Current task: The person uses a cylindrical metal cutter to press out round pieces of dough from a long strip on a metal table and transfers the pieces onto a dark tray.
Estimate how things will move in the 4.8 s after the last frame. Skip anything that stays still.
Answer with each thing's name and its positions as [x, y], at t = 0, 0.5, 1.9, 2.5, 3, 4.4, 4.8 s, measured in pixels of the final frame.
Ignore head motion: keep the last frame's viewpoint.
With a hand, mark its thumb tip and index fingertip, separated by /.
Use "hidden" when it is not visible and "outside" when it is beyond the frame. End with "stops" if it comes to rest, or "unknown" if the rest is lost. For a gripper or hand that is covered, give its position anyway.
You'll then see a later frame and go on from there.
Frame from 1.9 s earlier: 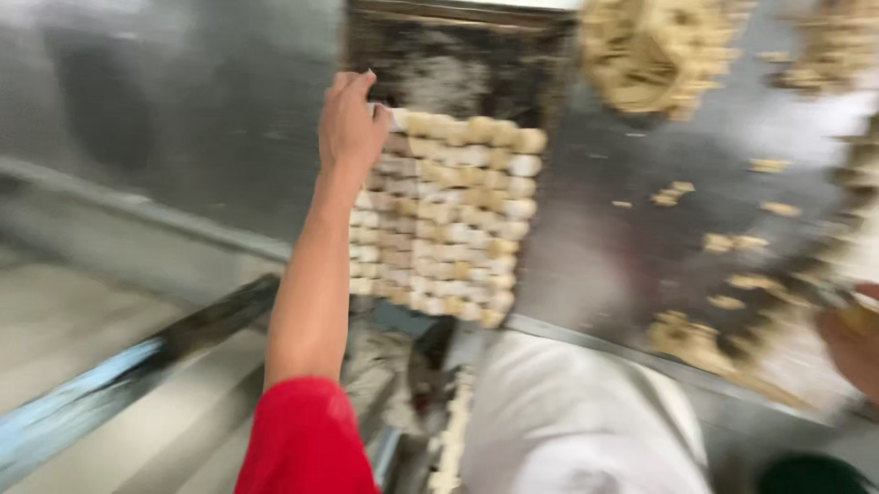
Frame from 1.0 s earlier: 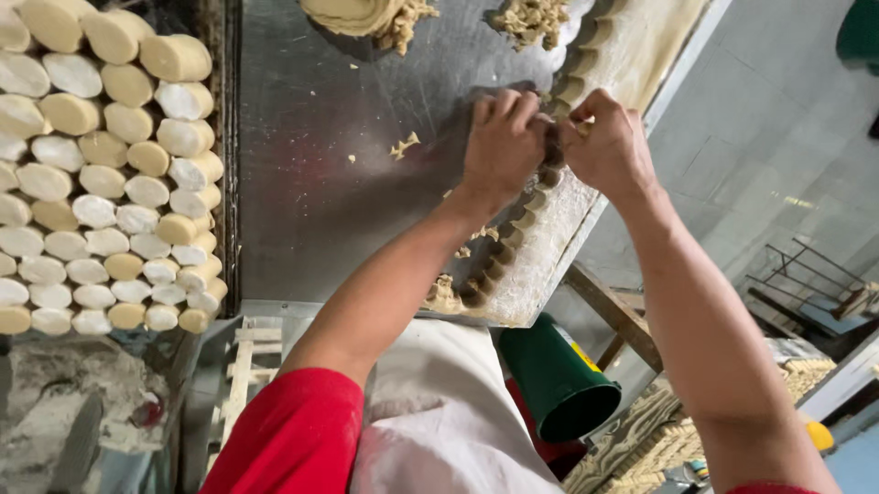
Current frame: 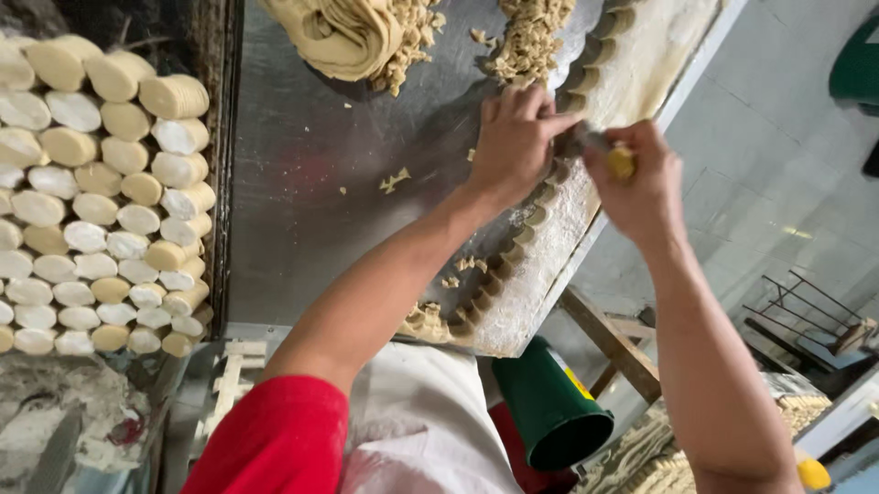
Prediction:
cylindrical metal cutter with yellow handle: [604, 151] [568, 117] [468, 299] [548, 253] [620, 104] [662, 71] [627, 49]
stack of dough rounds: hidden hidden [134, 6] [68, 17] stops
pile of dough scraps: [529, 41] [529, 41] [529, 41] [529, 41] [530, 19] [560, 8] outside
left hand: [552, 131]/[569, 120] [541, 143]/[543, 133] [141, 30]/outside [390, 207]/[408, 158] [581, 125]/[592, 76] [600, 73]/[634, 42] [593, 71]/[586, 84]
right hand: [585, 150]/[603, 139] [583, 112]/[589, 111] [454, 299]/[503, 312] [537, 258]/[564, 235] [607, 105]/[640, 95] [650, 74]/[681, 64] [638, 41]/[650, 45]

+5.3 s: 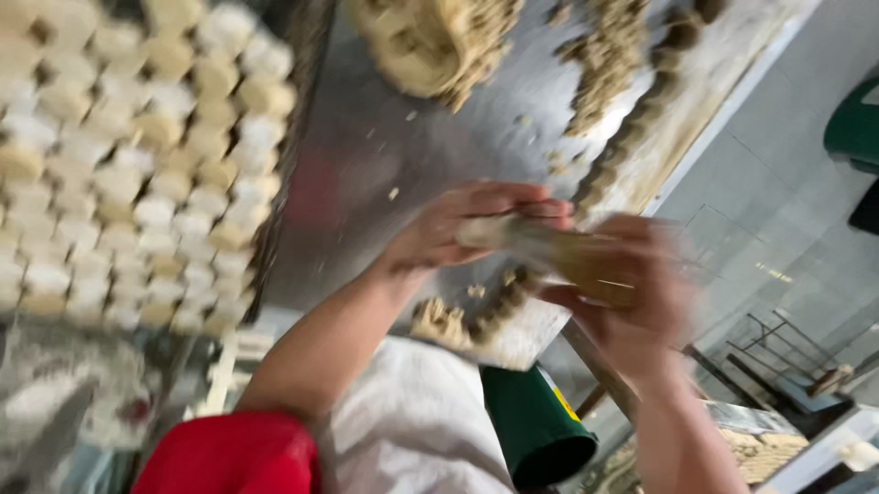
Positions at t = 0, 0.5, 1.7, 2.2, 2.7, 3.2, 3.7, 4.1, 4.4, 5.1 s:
cylindrical metal cutter with yellow handle: [570, 251] [605, 307] [553, 304] [549, 333] [513, 334] [521, 336] [515, 307] [546, 314] [532, 298] [473, 379]
stack of dough rounds: [481, 232] [322, 47] hidden hidden hidden hidden hidden hidden hidden hidden
left hand: [481, 227]/[537, 187] [344, 26]/[382, 21] [475, 247]/[511, 215] [521, 200]/[528, 173] [479, 331]/[477, 317] [481, 316]/[498, 305] [488, 310]/[486, 304] [508, 299]/[522, 286] [500, 301]/[507, 291] [424, 309]/[458, 302]
right hand: [544, 294]/[595, 246] [596, 323]/[650, 304] [540, 306]/[572, 289] [536, 338]/[558, 318] [505, 339]/[527, 328] [509, 340]/[524, 325] [512, 304]/[527, 295] [539, 318]/[560, 311] [528, 295]/[544, 292] [459, 399]/[495, 388]

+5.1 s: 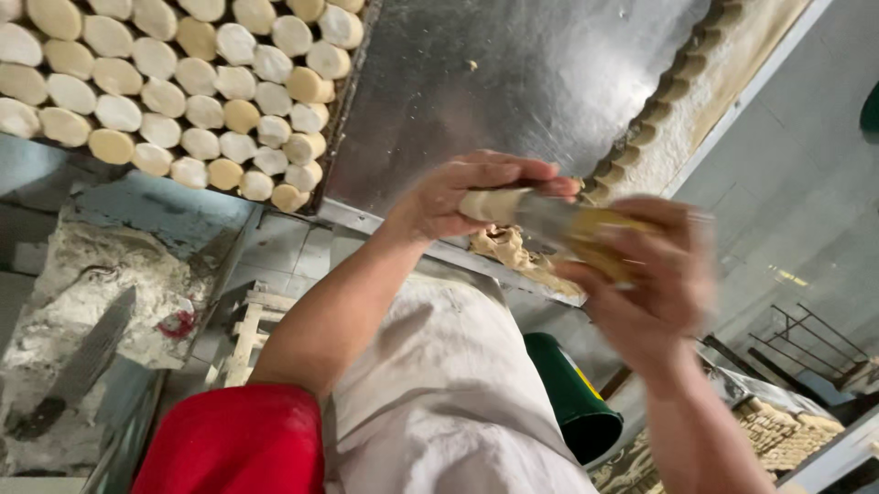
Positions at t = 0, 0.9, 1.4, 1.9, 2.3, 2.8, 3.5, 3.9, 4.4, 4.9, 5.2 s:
cylindrical metal cutter with yellow handle: [577, 231] [667, 144] [634, 197] [624, 230] [608, 215] [641, 210] [632, 203] [650, 182] [610, 195] [715, 180] [649, 210]
stack of dough rounds: [490, 206] outside outside hidden hidden hidden hidden hidden hidden hidden hidden
stack of dough rounds: hidden hidden hidden hidden hidden hidden hidden hidden hidden [570, 120] outside
left hand: [510, 177]/[549, 167] outside outside outside [573, 206]/[586, 194] [594, 190]/[612, 180] [597, 191]/[602, 180] [608, 182]/[622, 165] [603, 176]/[609, 154] [565, 88]/[605, 83] outside
right hand: [554, 262]/[609, 230] [708, 146]/[712, 125] [625, 213]/[611, 231] [619, 228]/[640, 224] [605, 215]/[621, 211] [632, 211]/[653, 204] [626, 205]/[641, 186] [642, 181]/[667, 177] [606, 195]/[619, 185] [701, 212]/[762, 186] [625, 220]/[671, 221]

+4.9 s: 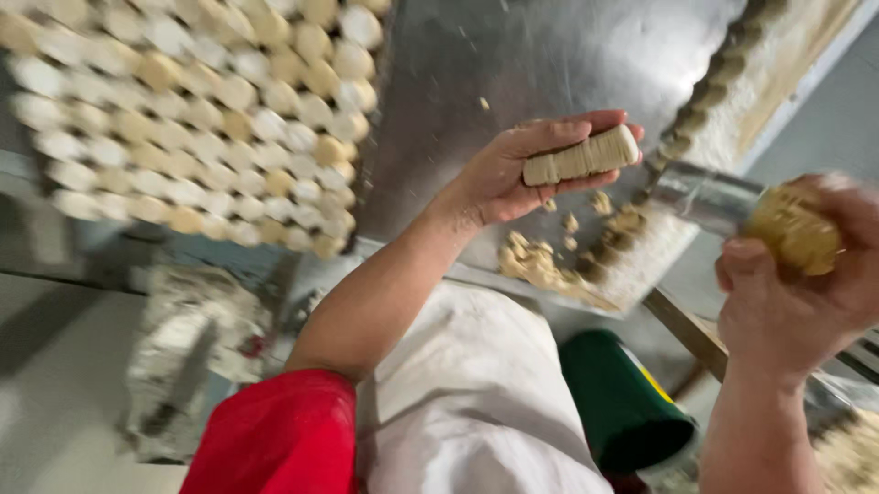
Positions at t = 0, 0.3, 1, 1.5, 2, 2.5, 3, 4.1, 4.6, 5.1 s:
cylindrical metal cutter with yellow handle: [742, 213] [677, 237] [682, 228] [705, 175] [719, 175] [697, 151] [749, 133] [683, 166] hidden hidden
stack of dough rounds: [581, 156] outside outside hidden hidden hidden hidden hidden hidden hidden
left hand: [572, 128]/[616, 115] outside outside [650, 171]/[672, 153] [671, 158]/[691, 143] [661, 151]/[654, 152] [689, 125]/[708, 115] outside outside outside
right hand: [726, 248]/[797, 217] [650, 248]/[703, 246] [673, 228]/[698, 225] [694, 179]/[723, 172] [712, 177]/[731, 164] [706, 146]/[717, 145] [740, 132]/[763, 124] [671, 197]/[707, 175] unknown

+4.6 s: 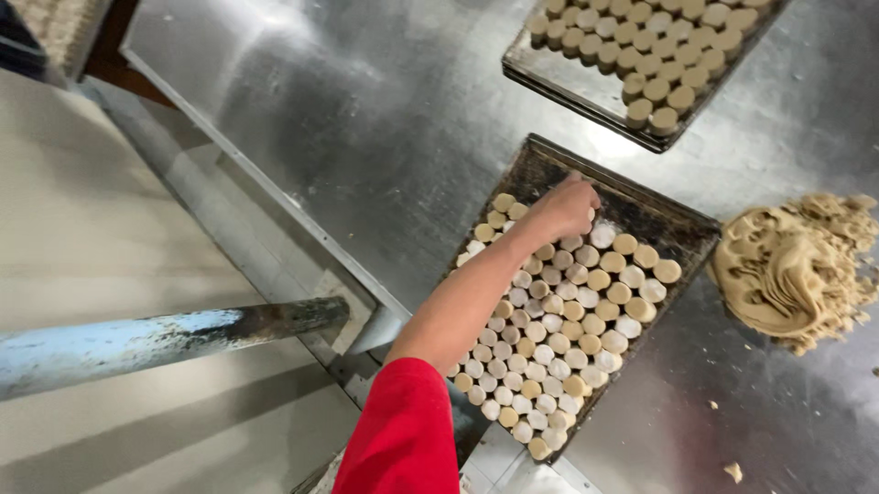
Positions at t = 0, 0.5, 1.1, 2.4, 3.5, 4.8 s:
stack of dough rounds: hidden hidden hidden hidden outside [514, 170]
left hand: [583, 226]/[606, 209] [591, 223]/[599, 203] outside outside outside [502, 182]/[528, 165]

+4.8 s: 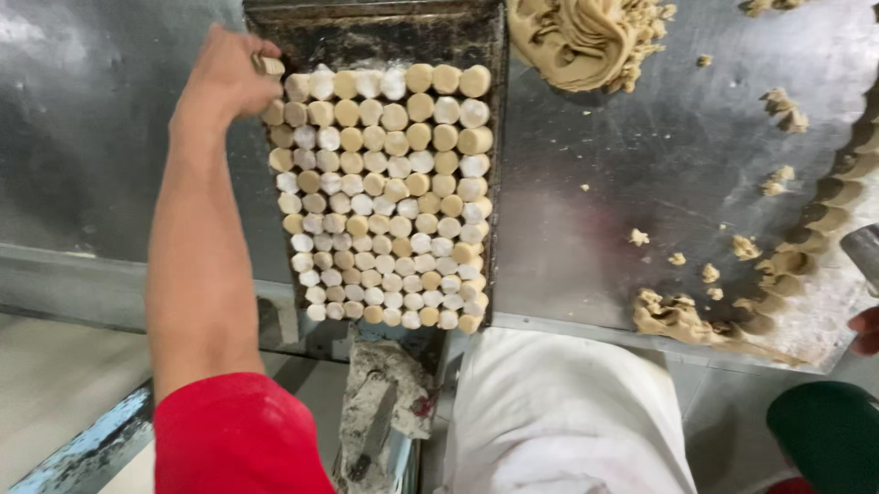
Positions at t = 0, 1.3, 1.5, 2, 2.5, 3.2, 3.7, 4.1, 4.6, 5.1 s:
cylindrical metal cutter with yellow handle: hidden outside outside outside outside outside outside outside outside [873, 311]
stack of dough rounds: hidden hidden hidden hidden hidden hidden [766, 179] [773, 174] outside [432, 42]
left hand: [269, 88]/[283, 49] outside outside/[876, 29] outside outside outside [777, 151]/[836, 105] [782, 125]/[844, 106] [478, 48]/outside [427, 60]/[446, 22]

